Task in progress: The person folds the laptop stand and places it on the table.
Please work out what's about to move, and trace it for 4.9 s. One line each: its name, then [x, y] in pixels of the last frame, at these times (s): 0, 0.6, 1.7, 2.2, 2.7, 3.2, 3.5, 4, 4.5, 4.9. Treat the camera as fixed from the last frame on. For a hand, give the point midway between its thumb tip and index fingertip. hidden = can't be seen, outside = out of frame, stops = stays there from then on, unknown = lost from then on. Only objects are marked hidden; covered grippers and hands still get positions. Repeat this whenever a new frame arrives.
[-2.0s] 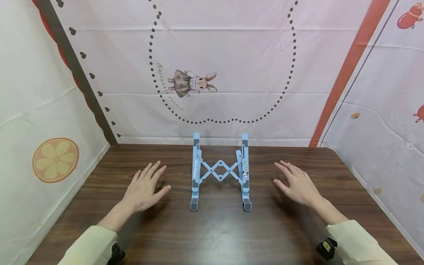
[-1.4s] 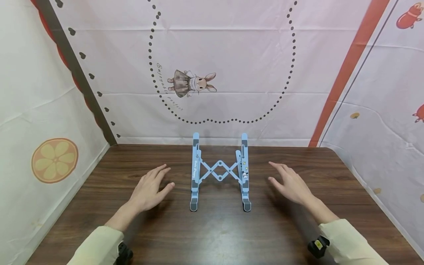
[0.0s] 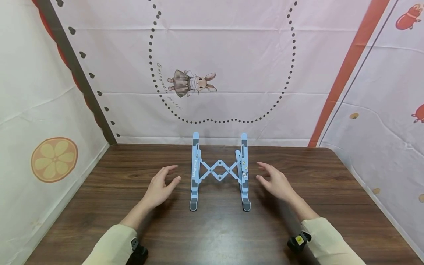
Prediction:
left hand: [176, 172] [181, 171] [189, 172] [191, 175] stops
right hand: [255, 170] [249, 169] [245, 171] [243, 173] stops

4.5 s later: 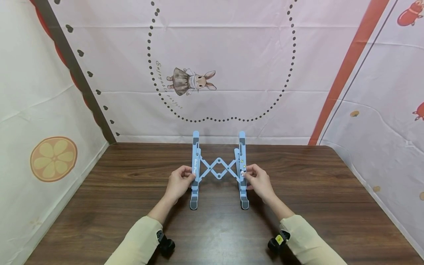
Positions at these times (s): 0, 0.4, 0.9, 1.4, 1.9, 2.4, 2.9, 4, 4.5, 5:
left hand: [192, 174] [192, 174] [193, 174] [194, 174] [195, 174] [195, 174] [196, 174] [199, 174] stops
right hand: [242, 173] [241, 173] [240, 173] [239, 172] [237, 172] [236, 173] [235, 172] [232, 173] stops

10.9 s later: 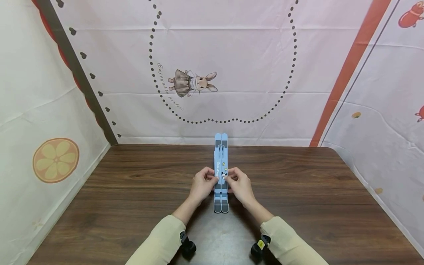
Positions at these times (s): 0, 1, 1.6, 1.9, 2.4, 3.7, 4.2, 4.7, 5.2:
left hand: [215, 177] [212, 181] [216, 198] [217, 204] [216, 206] [207, 199] stops

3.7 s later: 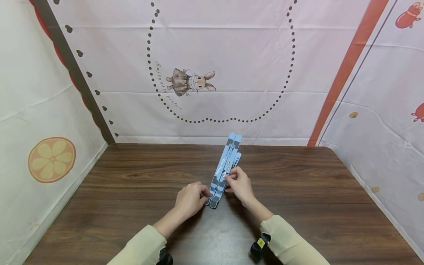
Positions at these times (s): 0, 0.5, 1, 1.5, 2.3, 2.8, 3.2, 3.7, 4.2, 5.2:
left hand: [205, 199] [209, 199] [210, 202] [208, 200] [198, 196] stops
right hand: [224, 176] [224, 176] [223, 176] [222, 177] [219, 178] [219, 178] [229, 174] [242, 158] [245, 146] [242, 143]

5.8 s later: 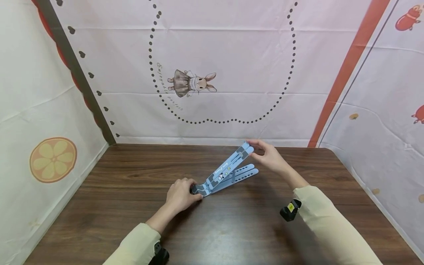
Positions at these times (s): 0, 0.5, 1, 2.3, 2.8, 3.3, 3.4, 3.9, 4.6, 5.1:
left hand: [197, 192] [193, 186] [191, 181] [189, 172] [188, 170] [189, 171] [191, 171] [201, 172] [205, 172] [205, 172]
right hand: [246, 148] [247, 151] [246, 152] [245, 157] [243, 158] stops

